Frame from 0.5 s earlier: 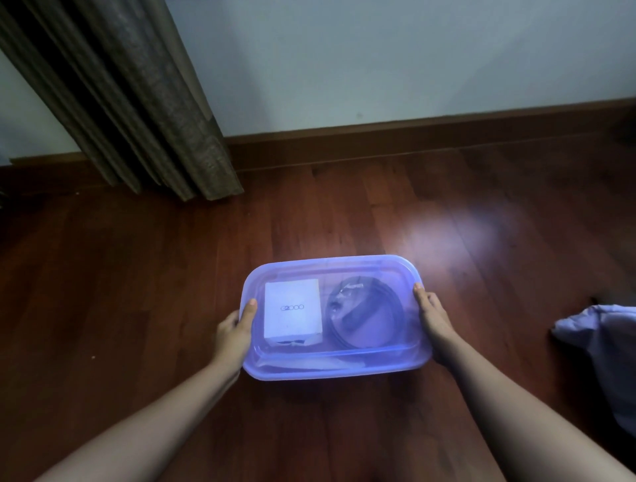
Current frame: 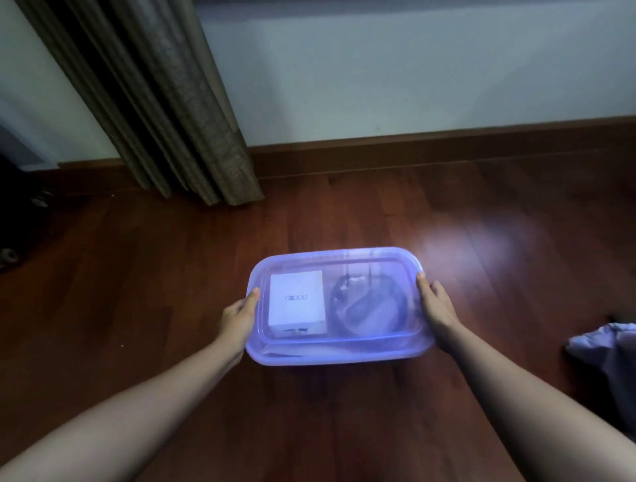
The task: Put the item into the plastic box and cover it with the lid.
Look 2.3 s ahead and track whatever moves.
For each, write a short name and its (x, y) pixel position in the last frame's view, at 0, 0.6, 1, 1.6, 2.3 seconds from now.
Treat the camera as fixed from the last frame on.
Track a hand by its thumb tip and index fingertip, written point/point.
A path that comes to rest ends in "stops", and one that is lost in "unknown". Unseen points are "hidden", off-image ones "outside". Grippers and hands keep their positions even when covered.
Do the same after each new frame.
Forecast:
translucent purple plastic box with lid: (340, 306) (164, 259) (87, 259) (64, 256) (73, 208)
left hand: (255, 287)/(262, 302) (69, 243)/(83, 257) (14, 243)/(24, 253) (4, 260)/outside (40, 236)/(31, 211)
right hand: (415, 268)/(415, 291) (224, 226)/(242, 235) (143, 231)/(165, 237) (101, 253)/(133, 222) (99, 229)/(96, 201)

